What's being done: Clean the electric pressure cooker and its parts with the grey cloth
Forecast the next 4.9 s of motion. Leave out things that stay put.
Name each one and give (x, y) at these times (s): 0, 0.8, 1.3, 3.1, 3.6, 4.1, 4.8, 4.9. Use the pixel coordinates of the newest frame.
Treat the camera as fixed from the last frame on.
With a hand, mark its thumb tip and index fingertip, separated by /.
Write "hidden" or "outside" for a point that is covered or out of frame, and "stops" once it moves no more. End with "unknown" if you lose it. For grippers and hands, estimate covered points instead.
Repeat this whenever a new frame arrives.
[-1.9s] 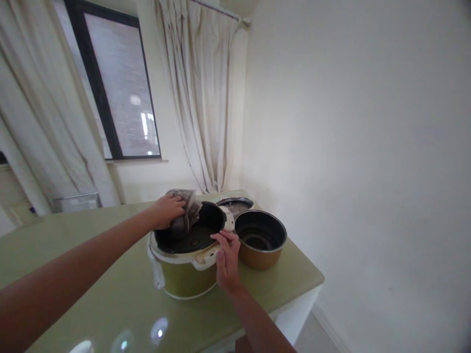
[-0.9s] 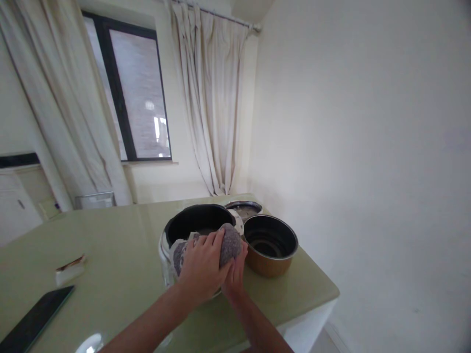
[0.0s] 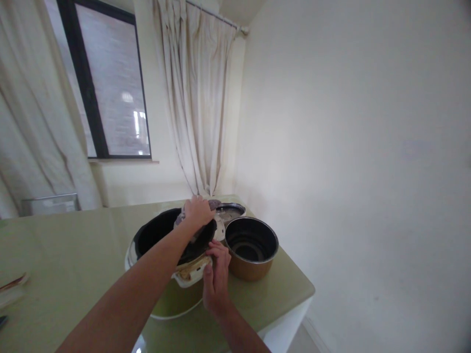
grey patterned cloth: (199, 214) (179, 215) hidden (184, 253) hidden hidden (196, 245) (198, 243)
left hand: (214, 208)/(207, 207) (187, 208)/(190, 200) unknown

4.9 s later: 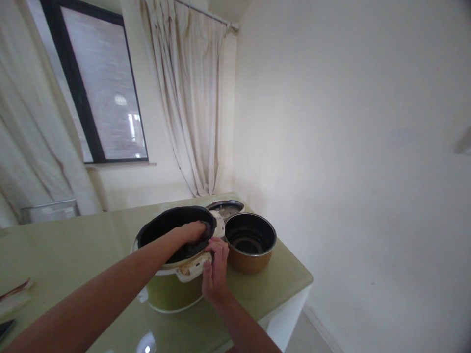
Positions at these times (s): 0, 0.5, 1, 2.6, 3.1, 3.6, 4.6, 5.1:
grey patterned cloth: (199, 239) (168, 211) (173, 218) (181, 244) (192, 237) (200, 231) (205, 231) (186, 244)
left hand: (201, 237)/(205, 235) (166, 187)/(163, 188) (163, 226)/(186, 215) (212, 232)/(205, 238) unknown

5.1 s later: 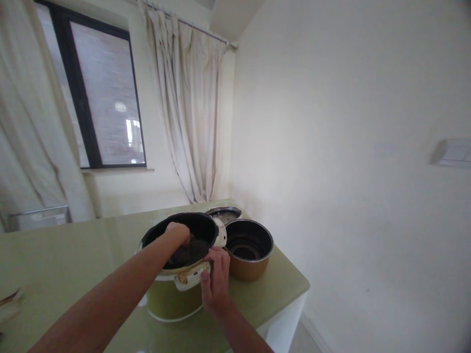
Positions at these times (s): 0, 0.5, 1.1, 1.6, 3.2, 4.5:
grey patterned cloth: (184, 251) (190, 240) (197, 244) (191, 249) (186, 219) hidden
left hand: (187, 248)/(188, 242) (196, 224)/(194, 226) (202, 250)/(203, 246) (195, 256)/(199, 253) (182, 229)/(191, 208) unknown
right hand: (206, 273)/(204, 260) (207, 271)/(205, 260) (208, 272)/(205, 261) (208, 271)/(205, 260) (187, 275)/(191, 248) (184, 270)/(185, 267)

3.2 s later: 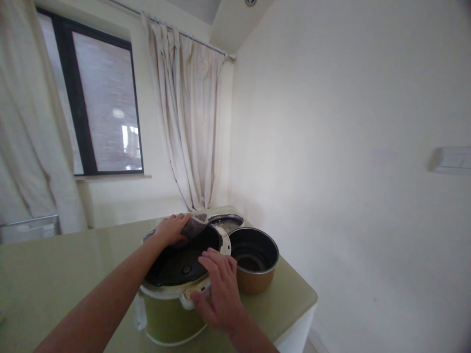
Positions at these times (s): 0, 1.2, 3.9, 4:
right hand: (193, 291)/(197, 262) (189, 285)/(190, 282) (193, 286)/(195, 279) (192, 285)/(195, 279)

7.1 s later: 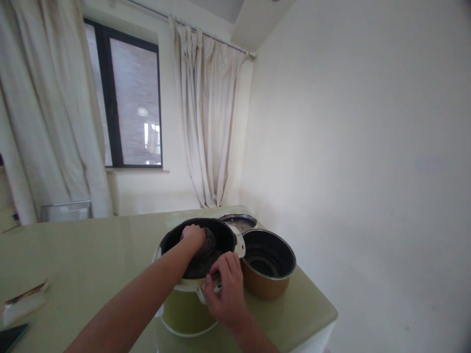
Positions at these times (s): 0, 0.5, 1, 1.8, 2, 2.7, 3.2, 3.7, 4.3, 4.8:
grey patterned cloth: (203, 245) (215, 247) (208, 239) (213, 242) (217, 247) (212, 225) (205, 227) (217, 232) (199, 218) (186, 243)
left hand: (207, 238)/(201, 237) (216, 257)/(214, 242) (208, 234)/(213, 224) (215, 242)/(213, 236) (220, 249)/(217, 241) (212, 224)/(209, 217) (205, 224)/(208, 218) (217, 235)/(218, 224) (201, 212)/(194, 211) (176, 230)/(193, 234)
right hand: (212, 278)/(212, 277) (213, 278)/(212, 278) (212, 277)/(212, 279) (212, 276)/(212, 277) (212, 276)/(212, 277) (212, 276)/(212, 278) (212, 276)/(212, 278) (212, 276)/(212, 278) (211, 278)/(211, 277) (217, 249)/(220, 228)

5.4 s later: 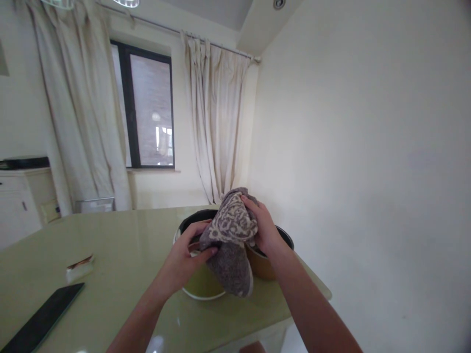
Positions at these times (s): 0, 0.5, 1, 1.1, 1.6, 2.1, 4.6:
grey patterned cloth: (231, 237) (187, 236) (196, 239) (197, 237) (182, 243) (180, 242) (180, 273)
left hand: (217, 245)/(215, 225) (189, 217)/(198, 203) (198, 211)/(200, 196) (196, 213)/(197, 197) (180, 217)/(180, 212) (175, 218)/(174, 213) (181, 239)/(186, 225)
right hand: (236, 196)/(233, 198) (236, 209)/(227, 217) (217, 230)/(212, 212) (223, 218)/(213, 209) (196, 258)/(192, 257) (184, 261)/(185, 255) (208, 289)/(218, 228)

